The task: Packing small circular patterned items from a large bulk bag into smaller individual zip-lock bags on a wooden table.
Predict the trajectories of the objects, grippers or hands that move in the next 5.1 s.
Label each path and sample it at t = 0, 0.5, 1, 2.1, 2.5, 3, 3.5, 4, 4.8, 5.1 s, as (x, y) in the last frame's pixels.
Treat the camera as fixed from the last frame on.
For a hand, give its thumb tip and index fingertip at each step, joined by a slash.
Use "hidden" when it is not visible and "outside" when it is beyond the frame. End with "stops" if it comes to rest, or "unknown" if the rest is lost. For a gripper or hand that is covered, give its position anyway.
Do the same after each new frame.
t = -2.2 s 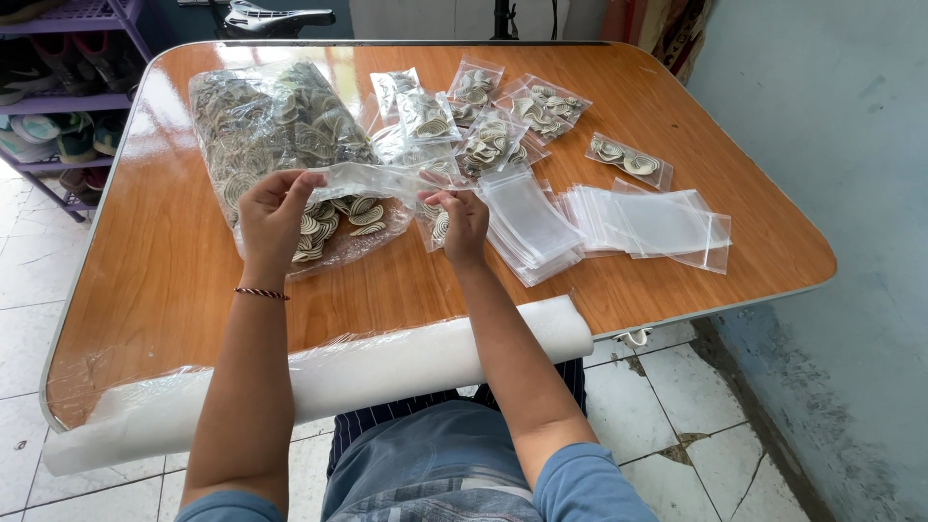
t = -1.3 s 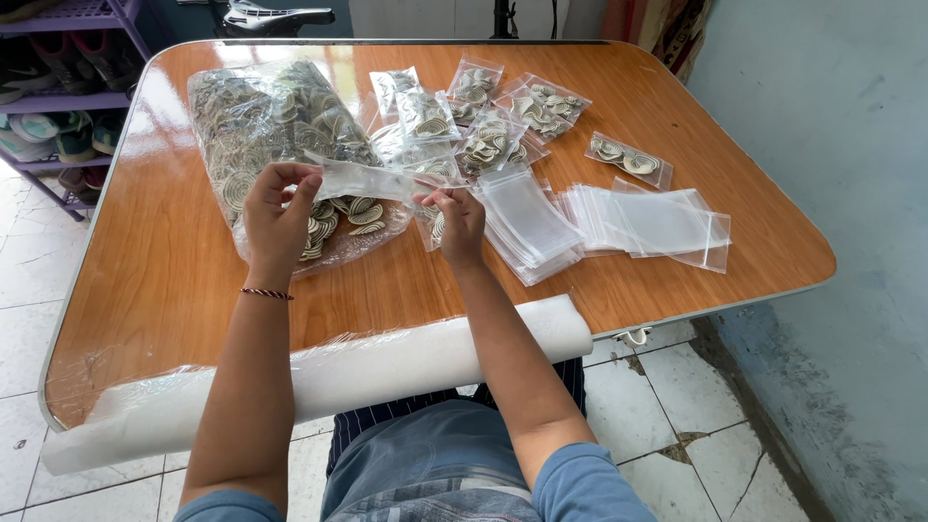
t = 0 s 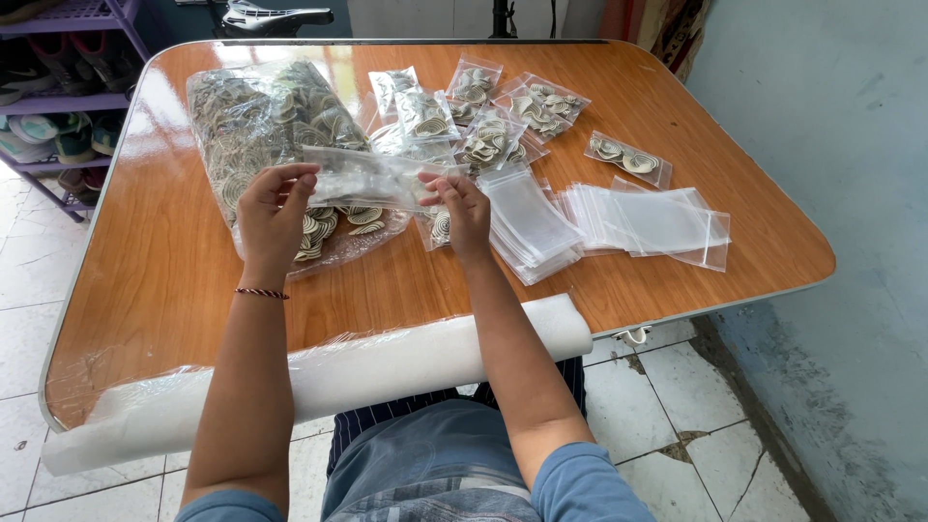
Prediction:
left hand: (312, 175)/(314, 167) (311, 173)/(317, 169) (294, 169)/(306, 166) (324, 179)/(315, 176) (326, 179)/(317, 176) (321, 181)/(320, 175) (334, 182)/(318, 185) (329, 180)/(317, 180) stops
right hand: (442, 181)/(428, 188) (446, 180)/(432, 184) (430, 195)/(416, 196) (439, 181)/(421, 168) (450, 177)/(434, 166) (447, 177)/(432, 170) (444, 177)/(429, 177) (446, 177)/(433, 169) (445, 178)/(439, 168) (449, 174)/(444, 161)

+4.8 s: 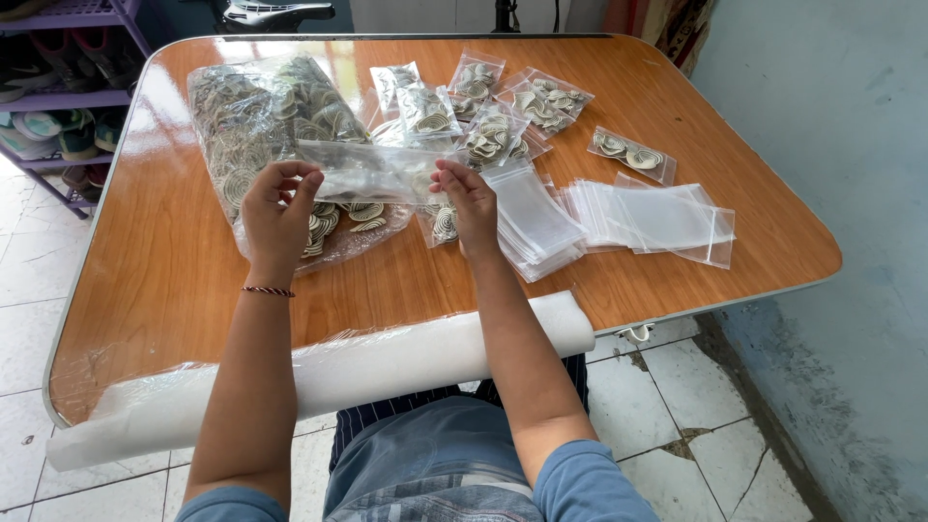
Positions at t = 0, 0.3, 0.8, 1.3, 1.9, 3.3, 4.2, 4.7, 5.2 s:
left hand: (324, 174)/(315, 174) (328, 176)/(322, 171) (303, 165)/(301, 156) (318, 179)/(297, 166) (315, 176)/(308, 176) (319, 177)/(316, 172) (331, 188)/(316, 188) (326, 177)/(307, 171) (323, 178)/(306, 181)
right hand: (447, 174)/(441, 163) (451, 169)/(446, 156) (433, 185)/(426, 173) (434, 186)/(428, 178) (428, 188)/(415, 188) (447, 189)/(429, 189) (450, 194)/(437, 193) (441, 181)/(430, 167) (449, 177)/(434, 163)

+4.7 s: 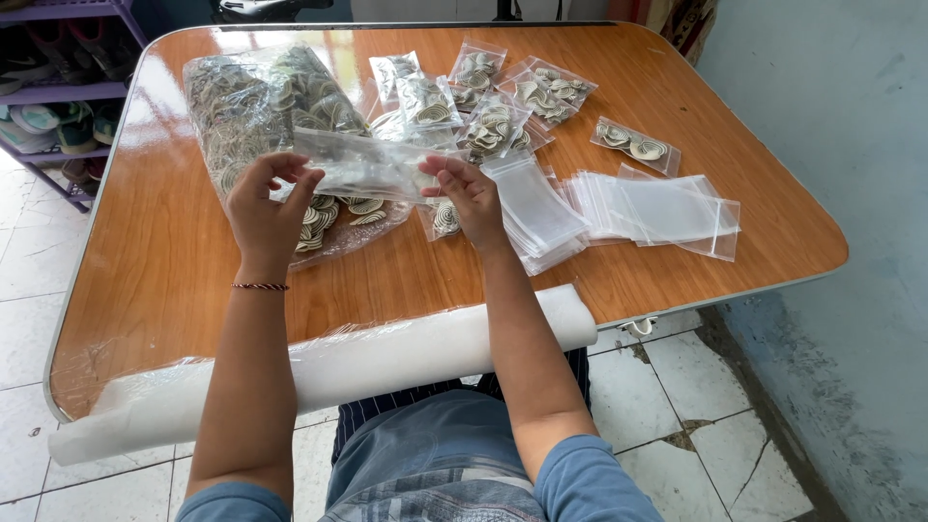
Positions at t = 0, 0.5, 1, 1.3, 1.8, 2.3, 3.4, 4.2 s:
clear zip-lock bag: (364, 165) (372, 166) (364, 168) (369, 165) (377, 177) (380, 180) (375, 167) (377, 164)
left hand: (324, 170)/(304, 164) (321, 171)/(304, 174) (309, 167)/(303, 170) (309, 165)/(308, 163) (321, 182)/(316, 170) (324, 187)/(321, 176) (320, 171)/(314, 171) (329, 176)/(314, 171)

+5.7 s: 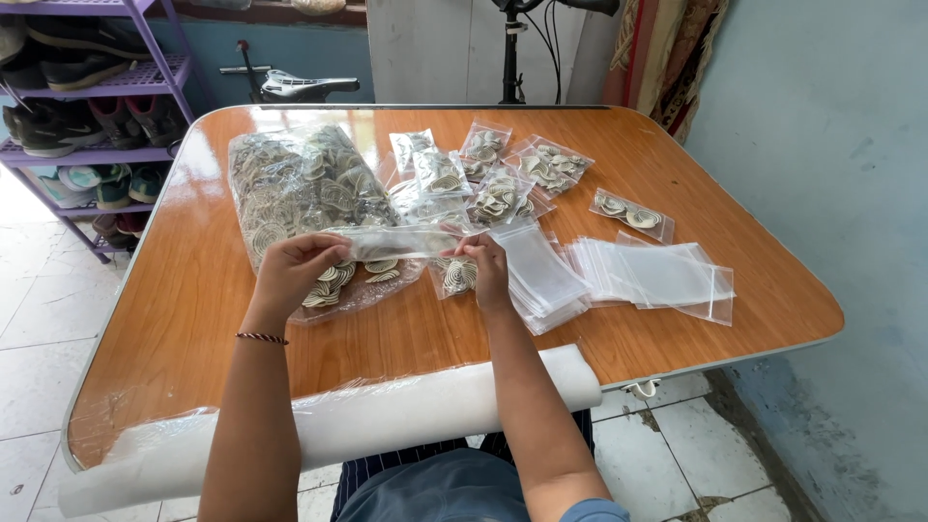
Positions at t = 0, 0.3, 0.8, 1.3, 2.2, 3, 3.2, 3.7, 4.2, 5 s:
clear zip-lock bag: (397, 242) (401, 246) (408, 244) (408, 244) (409, 235) (393, 304) (382, 305) (367, 291) (352, 274) (391, 287)
left hand: (346, 254)/(345, 248) (358, 263)/(355, 250) (362, 263)/(359, 249) (363, 260)/(359, 249) (362, 252)/(359, 247) (391, 296)/(387, 295) (406, 327)/(402, 296) (382, 334)/(364, 289) (369, 295)/(362, 264) (413, 327)/(379, 262)
right hand: (466, 243)/(456, 250) (475, 243)/(469, 250) (478, 236)/(470, 242) (477, 237)/(471, 246) (477, 238)/(472, 249) (449, 247)/(439, 284) (430, 262)/(424, 288) (425, 265)/(417, 257) (410, 278)/(411, 249) (438, 245)/(432, 244)

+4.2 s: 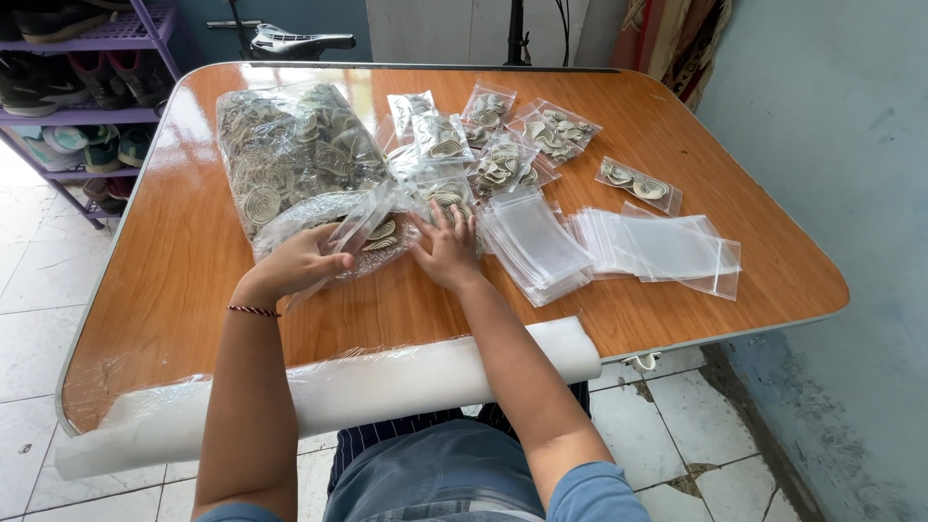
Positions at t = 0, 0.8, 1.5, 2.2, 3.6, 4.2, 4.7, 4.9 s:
clear zip-lock bag: (348, 241) (389, 255) (396, 274) (395, 302) (389, 286) (389, 279) stops
left hand: (365, 263)/(359, 232) (411, 297)/(376, 229) (436, 294)/(392, 231) (420, 344)/(393, 270) (418, 320)/(385, 254) (424, 309)/(386, 246) (425, 305)/(386, 242) (429, 298)/(390, 236)
right hand: (409, 247)/(409, 217) (438, 212)/(431, 211) (433, 237)/(424, 236) (414, 239)/(394, 233) (407, 233)/(398, 217) (414, 242)/(404, 230) (411, 237)/(409, 233) (415, 229)/(417, 225)

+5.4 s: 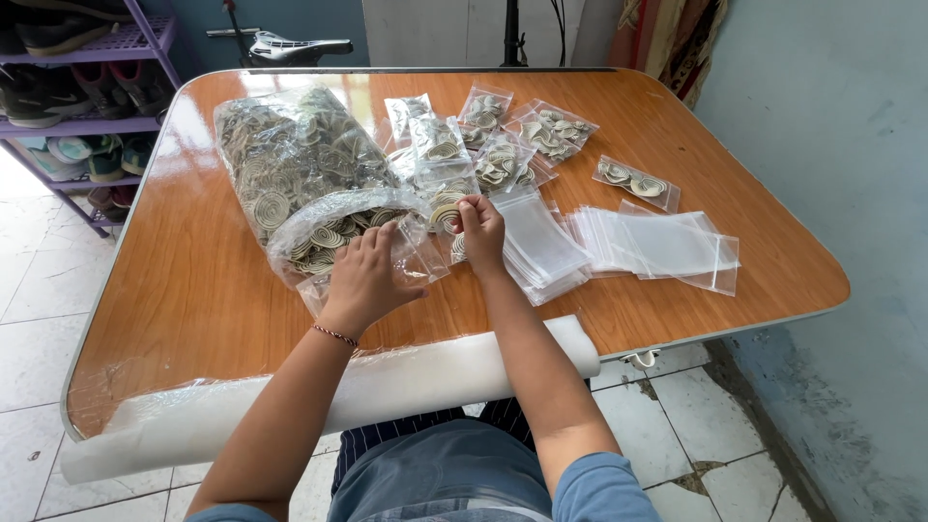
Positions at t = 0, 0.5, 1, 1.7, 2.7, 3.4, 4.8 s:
clear zip-lock bag: (399, 264) (399, 253) (399, 249) (362, 258) (336, 246) (339, 245) (373, 239)
round spiral-patterned chip: (445, 218) (440, 210) (422, 243) (353, 242) (330, 239) (333, 238) hidden
left hand: (429, 295)/(392, 225) (419, 281)/(387, 207) (415, 283)/(390, 203) (405, 258)/(343, 174) (379, 246)/(302, 158) (382, 243)/(306, 160) (400, 265)/(364, 182)
right hand: (464, 206)/(456, 208) (460, 207)/(454, 205) (419, 226)/(420, 221) (406, 245)/(406, 244) (336, 291)/(343, 282) (358, 276)/(371, 276) (439, 200)/(435, 190)

